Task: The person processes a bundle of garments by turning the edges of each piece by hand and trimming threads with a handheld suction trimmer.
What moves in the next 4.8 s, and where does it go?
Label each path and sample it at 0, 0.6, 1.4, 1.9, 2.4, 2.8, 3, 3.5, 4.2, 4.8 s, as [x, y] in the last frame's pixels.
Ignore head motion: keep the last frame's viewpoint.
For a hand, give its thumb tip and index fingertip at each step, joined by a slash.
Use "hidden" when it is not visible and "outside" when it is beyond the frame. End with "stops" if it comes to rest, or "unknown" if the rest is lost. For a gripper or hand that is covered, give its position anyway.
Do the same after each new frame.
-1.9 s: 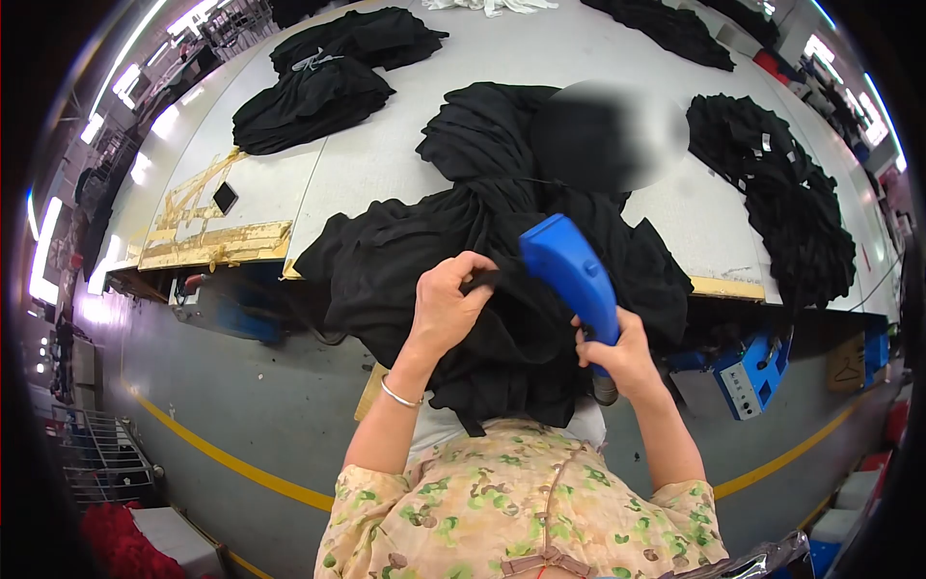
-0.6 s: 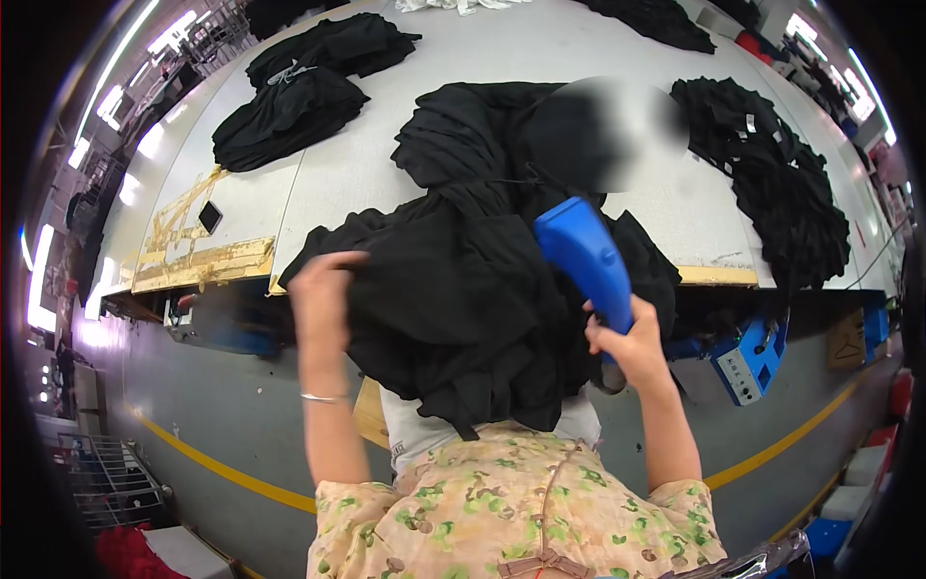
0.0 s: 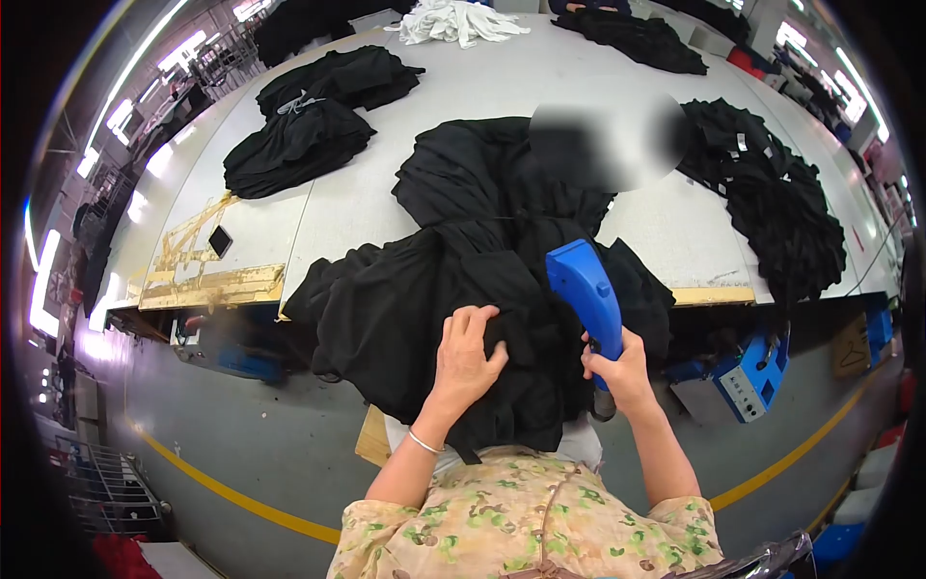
blue handheld suction thread trimmer: [592, 301] [579, 309] [523, 312] [472, 301] [504, 310] [556, 299] [542, 321] [549, 316] [533, 323] [544, 310]
bundle of black garments: [485, 310] [466, 321] [417, 324] [393, 315] [402, 321] [456, 315] [479, 308] [490, 310] [459, 322] [453, 321]
left hand: [496, 344]/[493, 310] [418, 377]/[420, 374] [403, 344]/[401, 337] [374, 335]/[374, 329] [392, 320]/[390, 310] [455, 326]/[455, 312] [472, 327]/[474, 310] [475, 327]/[483, 311] [444, 330]/[451, 318] [435, 328]/[437, 319]
right hand: [585, 357]/[587, 340] [575, 368]/[576, 348] [524, 373]/[527, 352] [474, 361]/[480, 344] [504, 375]/[508, 353] [557, 365]/[558, 344] [562, 378]/[557, 358] [566, 382]/[558, 362] [540, 394]/[537, 374] [549, 383]/[544, 363]

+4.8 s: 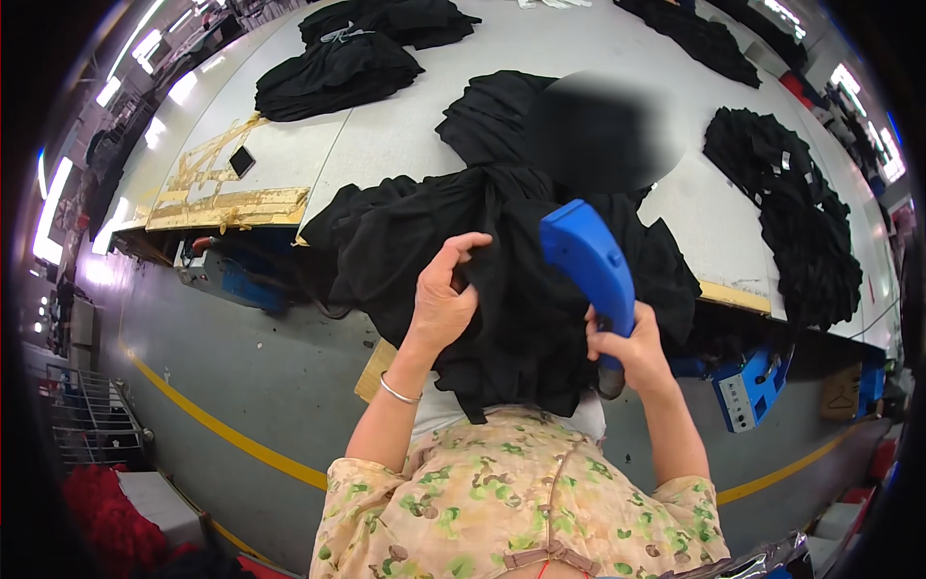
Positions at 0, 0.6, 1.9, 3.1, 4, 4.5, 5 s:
blue handheld suction thread trimmer: [598, 266] [628, 258] [635, 260] [590, 310] [629, 280] [582, 288] [579, 287]
bundle of black garments: [503, 261] [528, 257] [519, 257] [529, 259] [523, 256] stops
left hand: [482, 265]/[487, 255] [530, 237]/[533, 260] [345, 234]/[339, 205] [534, 288]/[534, 288] [513, 265]/[494, 287] [545, 286]/[554, 251] [512, 282]/[522, 244]
right hand: [591, 342]/[588, 320] [621, 323]/[620, 303] [624, 317]/[623, 302] [603, 365]/[601, 348] [615, 342]/[615, 324] [594, 342]/[596, 326] [588, 342]/[591, 326]

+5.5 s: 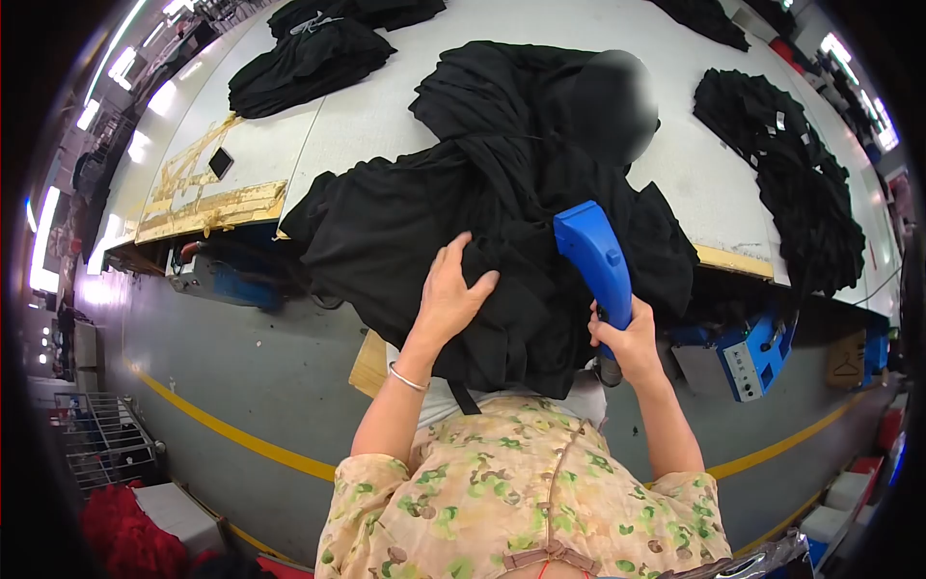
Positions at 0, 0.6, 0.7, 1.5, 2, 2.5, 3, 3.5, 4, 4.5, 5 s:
blue handheld suction thread trimmer: [600, 265] [608, 276] [611, 277] [616, 272] [635, 280] [590, 315] [578, 307] [626, 281] [627, 269] [619, 267] [656, 279]
bundle of black garments: [492, 232] [480, 245] [481, 245] [476, 245] [487, 247] [497, 247] [488, 250] [494, 248] [513, 243] [508, 240] [527, 243]
left hand: [483, 275]/[465, 233] [416, 308]/[414, 295] [464, 285]/[463, 263] [432, 291]/[421, 286] [531, 330]/[520, 310] [519, 298]/[525, 287] [500, 288]/[512, 280] [505, 285]/[498, 283] [544, 275]/[554, 259] [535, 283]/[541, 253] [564, 299]/[535, 292]
right hand: [594, 322]/[597, 308] [598, 337]/[601, 321] [599, 337]/[602, 324] [603, 336]/[605, 319] [617, 343]/[622, 327] [603, 379]/[603, 358] [587, 378]/[586, 358] [610, 359]/[610, 339] [615, 343]/[618, 323] [604, 339]/[607, 321] [639, 337]/[641, 322]

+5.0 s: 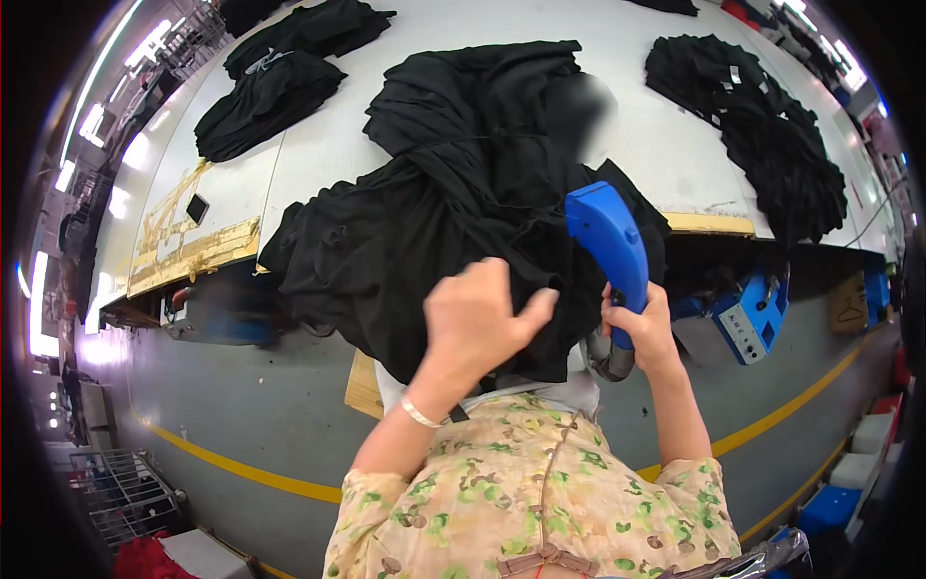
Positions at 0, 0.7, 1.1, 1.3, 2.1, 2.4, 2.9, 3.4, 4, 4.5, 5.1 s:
blue handheld suction thread trimmer: [615, 250] [570, 275] [604, 250] [597, 256] [580, 255] [609, 267] [608, 292] [630, 279] [643, 236] [637, 239] [639, 262]
dark-framed eyeglasses: hidden hidden hidden hidden hidden hidden hidden [491, 524] [467, 106] [464, 115] [461, 125]
left hand: [518, 285]/[487, 283] [476, 271]/[485, 259] [462, 270]/[441, 294] [474, 251]/[467, 285] [395, 255]/[383, 216] [262, 342]/[252, 265] outside [260, 563]/[339, 510] [427, 109]/[432, 121] [488, 72]/[495, 66] [661, 532]/[663, 471]
right hand: [607, 312]/[608, 297] [581, 349]/[579, 328] [595, 327]/[593, 308] [587, 335]/[587, 315] [577, 328]/[579, 309] [599, 333]/[603, 315] [596, 361]/[601, 342] [615, 348]/[619, 335] [628, 294]/[632, 282] [620, 297]/[623, 286] [617, 325]/[621, 312]

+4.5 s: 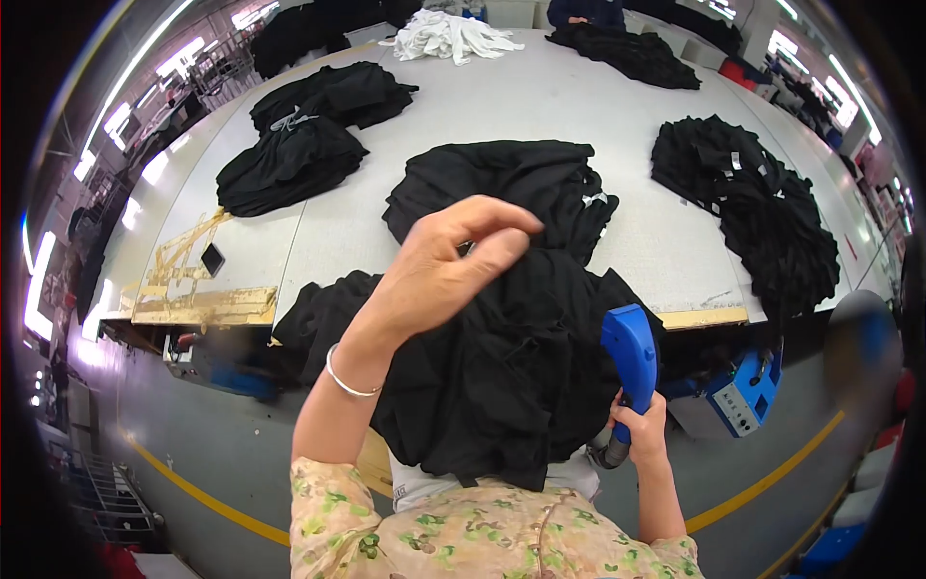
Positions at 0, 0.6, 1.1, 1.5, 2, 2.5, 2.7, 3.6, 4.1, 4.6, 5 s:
blue handheld suction thread trimmer: [634, 358] [634, 379] [628, 385] [622, 383] [622, 380] [631, 374] stops
dark-framed eyeglasses: [485, 231] [480, 239] [480, 239] [480, 239] [480, 239] [480, 239] [480, 239] [480, 239] [493, 231] [466, 251] [492, 348]
left hand: [523, 250]/[527, 232] outside/[626, 569] outside outside/[609, 568] outside/[593, 562] [569, 568]/[578, 555] [561, 572]/[572, 559] outside [487, 240]/[476, 220] [452, 222]/[442, 237] [374, 308]/[404, 341]
right hand: [615, 410]/[618, 399] [610, 433]/[615, 422] [605, 438]/[610, 424] [602, 435]/[608, 425] [603, 430]/[609, 419] [605, 425]/[609, 412] [603, 426]/[607, 411] [603, 417]/[606, 406] [614, 415]/[617, 406] [607, 416]/[614, 407] [605, 425]/[612, 414]

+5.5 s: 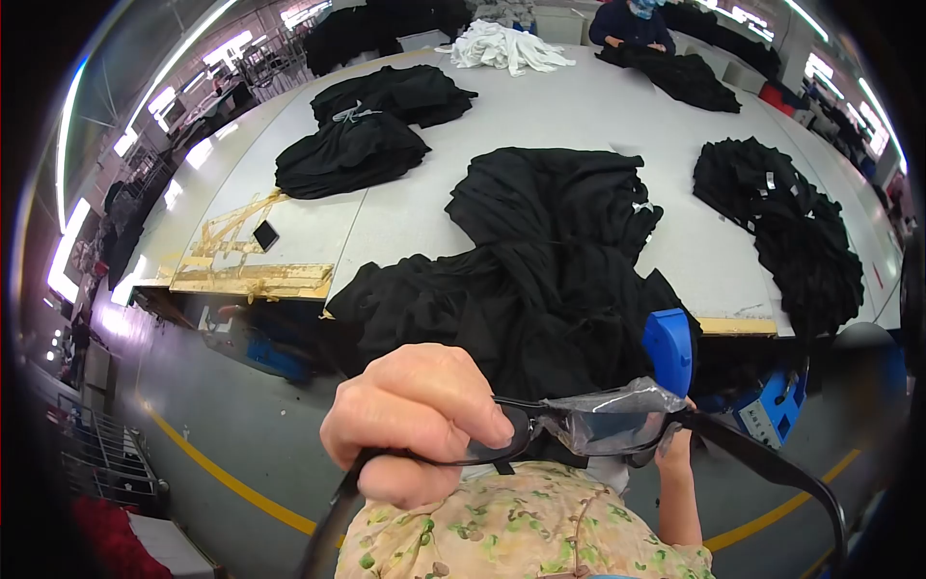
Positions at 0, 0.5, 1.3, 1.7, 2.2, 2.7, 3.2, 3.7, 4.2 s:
blue handheld suction thread trimmer: [670, 353] [673, 364] [670, 358] [660, 361] [659, 380] [640, 392] [620, 379] [607, 381] [645, 373]
dark-framed eyeglasses: [593, 423] [634, 466] hidden hidden hidden hidden hidden hidden hidden
left hand: [418, 465]/[443, 438] outside/[445, 525] [547, 324]/[550, 330] [580, 381]/[564, 361] [587, 391]/[578, 388] [558, 387]/[559, 382] [538, 375]/[545, 370] [508, 366]/[502, 358] [506, 337]/[521, 344]
right hand: [649, 409]/[655, 400] [651, 410]/[654, 399] [648, 401]/[652, 392] [638, 405]/[643, 396] [638, 427]/[644, 416] [624, 452]/[627, 437] [605, 443]/[609, 427] [602, 439]/[606, 424] [628, 431]/[630, 416]

